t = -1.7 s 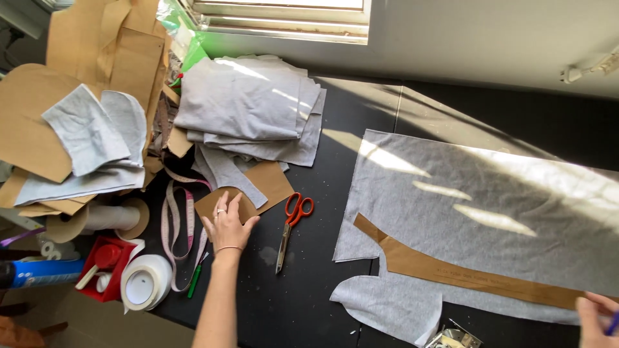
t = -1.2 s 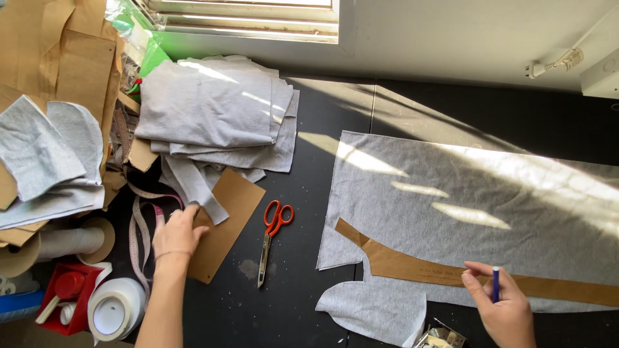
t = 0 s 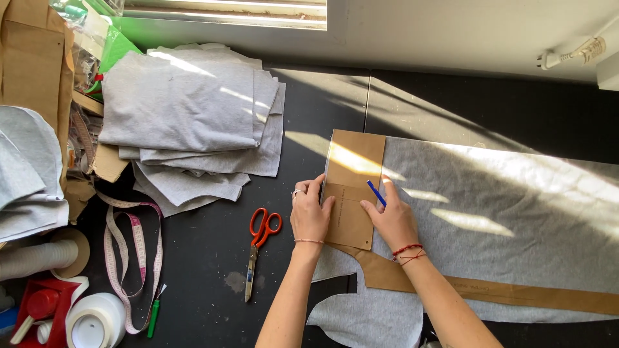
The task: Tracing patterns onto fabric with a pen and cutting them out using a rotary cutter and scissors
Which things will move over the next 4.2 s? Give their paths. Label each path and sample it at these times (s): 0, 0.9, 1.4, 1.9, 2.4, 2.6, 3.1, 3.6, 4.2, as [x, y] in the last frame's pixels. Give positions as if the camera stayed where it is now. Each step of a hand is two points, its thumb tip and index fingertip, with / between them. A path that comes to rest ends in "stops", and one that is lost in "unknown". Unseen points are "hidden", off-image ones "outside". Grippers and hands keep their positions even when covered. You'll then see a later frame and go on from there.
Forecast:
blue pen: [377, 194] [425, 277] [426, 277] [426, 276] [427, 277] [427, 277] [440, 293] [441, 300] [493, 282]
long curved brown paper pattern: [488, 292] [499, 301] [501, 302] [501, 306] [497, 304] [494, 304] [509, 312] [493, 325] [493, 299]
left hand: [331, 204]/[324, 179] [349, 307]/[353, 304] [335, 285]/[327, 267] [345, 255]/[323, 247] [329, 250]/[324, 257] [330, 251]/[325, 257] [335, 273]/[339, 269] [348, 299]/[343, 276] [363, 309]/[361, 312]
right hand: [365, 204]/[384, 180] [422, 306]/[422, 275] [424, 305]/[422, 275] [425, 305]/[421, 274] [425, 305]/[421, 274] [425, 306]/[423, 275] [446, 304]/[431, 291] [448, 309]/[438, 302] [493, 304]/[490, 283]

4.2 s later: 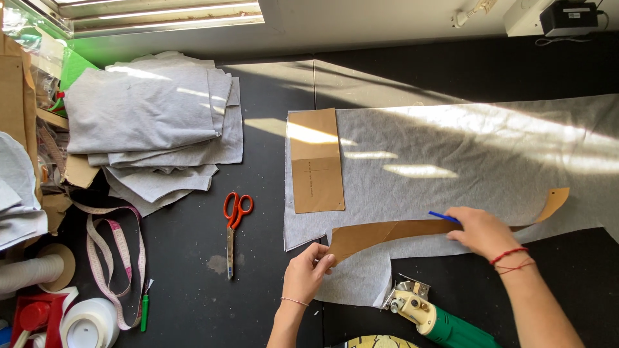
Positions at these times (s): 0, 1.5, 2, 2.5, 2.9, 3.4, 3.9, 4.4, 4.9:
blue pen: [446, 217] [617, 198] outside outside outside outside [362, 181] [354, 181] [350, 180]
long curved brown paper pattern: [440, 226] [465, 216] [471, 216] [472, 214] [468, 220] [480, 218] [486, 219] stops
left hand: [330, 257]/[330, 262] [340, 249]/[337, 250] [340, 258]/[324, 256] [348, 253]/[330, 250] [342, 260]/[327, 259] [345, 259]/[345, 254] [295, 198]/[290, 187] [296, 200]/[292, 181] [324, 192]/[313, 169]
right hand: [448, 235]/[444, 219] [584, 204]/[600, 199] unknown

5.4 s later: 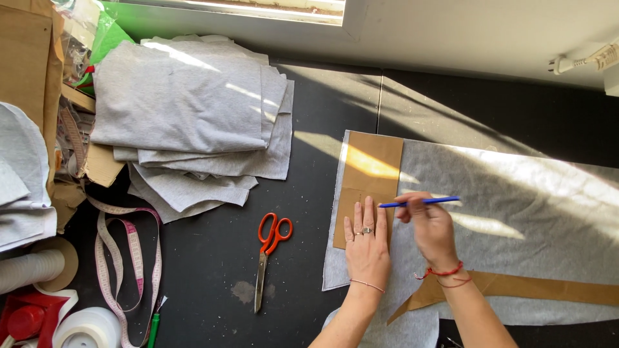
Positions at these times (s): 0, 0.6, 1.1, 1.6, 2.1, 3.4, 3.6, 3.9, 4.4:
blue pen: [419, 202] [343, 212] [366, 122] [402, 204] [385, 246] [399, 283] [445, 271] [421, 239] [470, 225]
rectangular brown paper pattern: [368, 190] [368, 190] [368, 190] [368, 190] [368, 190] [368, 190] [368, 190] [371, 196] [429, 207]
left hand: [377, 234]/[380, 206] [378, 240]/[375, 216] [374, 236]/[380, 203] [353, 225]/[358, 225] [341, 234]/[364, 228] [377, 175]/[393, 158] [376, 234]/[381, 162] [380, 231]/[358, 193] [344, 227]/[349, 200]
right hand: [414, 199]/[397, 202] [334, 223]/[337, 228] [353, 133]/[355, 134] [376, 206]/[374, 201] [370, 249]/[369, 247] [389, 282]/[393, 261] [434, 254]/[423, 270] [397, 215]/[401, 212] [452, 223]/[460, 210]

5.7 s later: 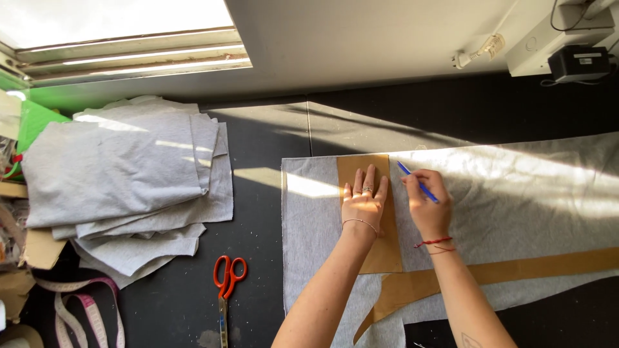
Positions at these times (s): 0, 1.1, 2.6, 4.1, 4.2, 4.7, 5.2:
blue pen: [418, 183] [408, 271] [564, 288] [357, 308] [375, 307] [391, 306] [400, 282]
left hand: [380, 241]/[384, 180] [362, 256]/[365, 247] [461, 346]/[420, 299] outside/[412, 330] outside/[409, 315] outside/[410, 310] outside/[412, 302]
right hand: [409, 174]/[410, 174] [391, 274]/[386, 267] [541, 282]/[548, 264] [348, 320]/[348, 321] [361, 319]/[357, 320] [381, 313]/[377, 314] [389, 290]/[391, 296]

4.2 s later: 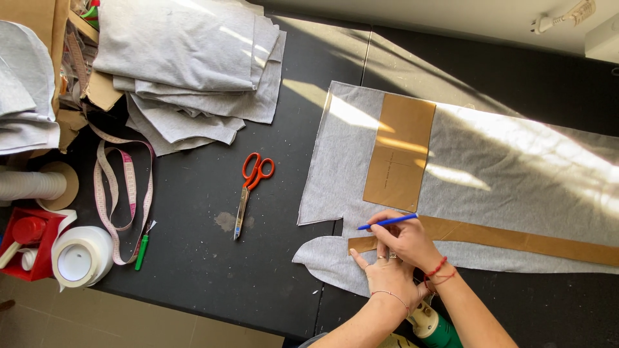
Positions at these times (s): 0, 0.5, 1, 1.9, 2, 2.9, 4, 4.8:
blue pen: [388, 221] [401, 229] [414, 213] [507, 228] [544, 237] outside outside [569, 287]
left hand: [435, 279]/[413, 245] [446, 282]/[416, 240] [444, 285]/[419, 235] [442, 276]/[415, 252] [441, 274]/[414, 251] [568, 257]/[577, 260] outside [430, 229]/[428, 234]
right hand: [372, 228]/[368, 229] [390, 232]/[385, 233] [403, 217]/[402, 224] [495, 225]/[486, 225] [533, 234]/[525, 233] outside outside [551, 279]/[545, 272]

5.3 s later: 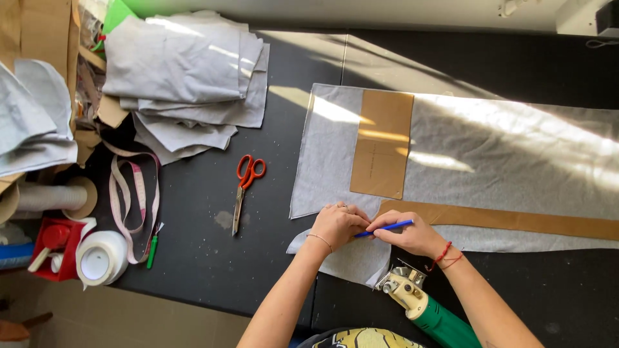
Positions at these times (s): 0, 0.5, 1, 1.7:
blue pen: [385, 228] [386, 226] [491, 208] [614, 227]
left hand: [362, 229]/[366, 227] [361, 226]/[370, 226] [363, 222]/[390, 220] [385, 241]/[386, 221]
right hand: [375, 235]/[369, 232] [377, 233]/[371, 228] [481, 213]/[475, 210] [597, 226]/[588, 227]

